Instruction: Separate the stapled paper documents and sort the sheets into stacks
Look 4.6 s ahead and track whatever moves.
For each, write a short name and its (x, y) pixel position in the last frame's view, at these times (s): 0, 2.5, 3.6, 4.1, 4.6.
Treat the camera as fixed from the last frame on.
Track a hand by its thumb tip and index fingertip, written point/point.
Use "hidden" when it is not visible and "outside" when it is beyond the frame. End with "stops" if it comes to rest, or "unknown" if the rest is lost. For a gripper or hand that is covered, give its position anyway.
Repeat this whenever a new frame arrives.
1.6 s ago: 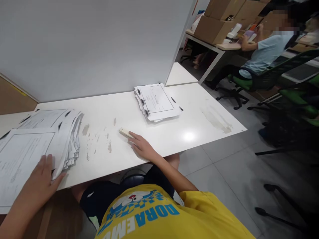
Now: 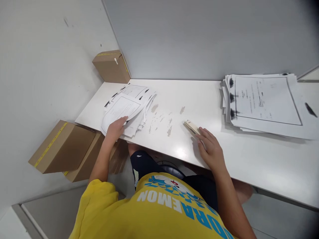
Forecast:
clean bordered certificate document: (121, 113) (135, 110) (194, 103) (228, 94) (228, 101)
right hand: (199, 142)/(193, 136) (151, 102)/(156, 97) (234, 129)/(274, 114) (237, 135)/(254, 121) (230, 135)/(244, 125)

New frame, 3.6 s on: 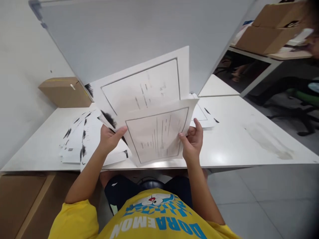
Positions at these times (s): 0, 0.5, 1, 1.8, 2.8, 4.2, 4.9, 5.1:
clean bordered certificate document: (150, 119) (163, 111) (164, 116) (165, 112) (157, 125) (198, 152) (194, 143) (194, 142)
left hand: (126, 128)/(122, 118) (136, 113)/(116, 89) (145, 103)/(130, 72) (141, 117)/(139, 107) (136, 119)/(122, 99) (165, 131)/(167, 132) (165, 127)/(163, 132) (164, 128)/(163, 131)
right hand: (180, 133)/(194, 119) (184, 136)/(189, 125) (181, 138)/(186, 129) (185, 133)/(187, 132) (176, 136)/(179, 129) (200, 172)/(200, 167) (198, 163)/(194, 162) (196, 161)/(192, 160)

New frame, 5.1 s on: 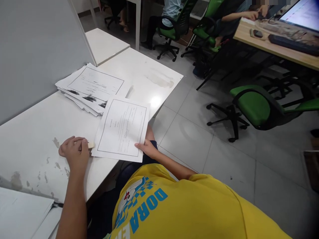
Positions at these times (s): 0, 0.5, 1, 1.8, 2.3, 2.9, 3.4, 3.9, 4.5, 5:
clean bordered certificate document: (122, 129) (127, 131) (129, 131) (126, 128) (129, 129) (128, 131) (128, 132) (127, 134) stops
cream stapler: (89, 145) (91, 151) (92, 149) (92, 148) (92, 149) (92, 151) (92, 151) (92, 152) stops
left hand: (84, 141)/(87, 143) (87, 144)/(93, 149) (86, 143)/(92, 148) (88, 143)/(91, 148) (88, 144)/(91, 150) (88, 145)/(90, 152) (89, 146)/(92, 153) (89, 147)/(93, 153) (91, 147)/(96, 151) (93, 147)/(97, 153)
right hand: (133, 145)/(132, 143) (136, 148)/(136, 144) (139, 149)/(139, 144) (139, 144)/(138, 141) stops

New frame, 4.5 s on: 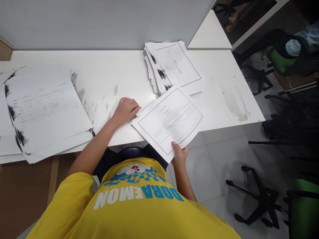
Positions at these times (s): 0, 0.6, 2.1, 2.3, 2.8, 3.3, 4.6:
clean bordered certificate document: (168, 122) (169, 121) (172, 79) stops
smudged document with printed table: (47, 112) (47, 112) (47, 112) (47, 112) (55, 120) (77, 136) (135, 102)
left hand: (139, 107)/(138, 113) (139, 108)/(137, 115) (98, 141)/(85, 123) (73, 156)/(69, 140) (44, 157)/(40, 152) (46, 173)/(50, 159) (63, 130)/(66, 116)
right hand: (173, 141)/(174, 136) (175, 140)/(175, 136) (185, 107)/(182, 102) (171, 127)/(166, 126) (88, 131)/(90, 127) (106, 140)/(106, 135) (144, 126)/(151, 122)

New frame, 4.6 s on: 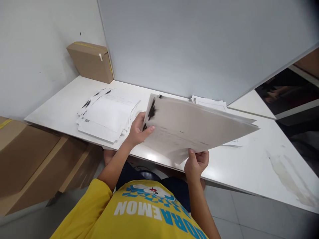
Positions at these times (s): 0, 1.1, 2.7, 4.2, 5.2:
smudged document with printed table: (192, 127) (220, 171) (211, 168) (212, 122) (212, 122)
thick loose stack of smudged sheets: (107, 116) (107, 116) (107, 116) (108, 121) (121, 122)
cream stapler: (173, 136) (173, 136) (174, 142) hidden (167, 142)
left hand: (153, 126)/(151, 119) (185, 153)/(187, 146) (176, 143)/(180, 138) (92, 116)/(87, 113) (105, 118)/(104, 116)
right hand: (190, 149)/(195, 148) (219, 188)/(221, 183) (206, 183)/(208, 179) (129, 117)/(132, 119) (135, 115)/(138, 112)

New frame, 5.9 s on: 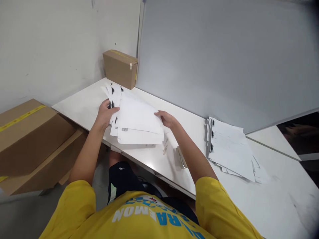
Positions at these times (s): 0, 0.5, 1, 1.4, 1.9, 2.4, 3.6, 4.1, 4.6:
thick loose stack of smudged sheets: (137, 118) (138, 123) (147, 99) (160, 108) (154, 101) (150, 104) (156, 156) (146, 168) (172, 138)
left hand: (122, 108)/(117, 102) (124, 114)/(122, 113) (129, 114)/(124, 94) (138, 120)/(129, 104) (138, 110)/(127, 96) (136, 119)/(118, 100) unknown
right hand: (154, 114)/(156, 112) (154, 118)/(157, 114) (171, 107)/(176, 99) (178, 123)/(181, 113) (172, 123)/(177, 116) (174, 123)/(176, 118) (188, 155)/(178, 142) (179, 162)/(171, 150) (201, 158)/(196, 144)

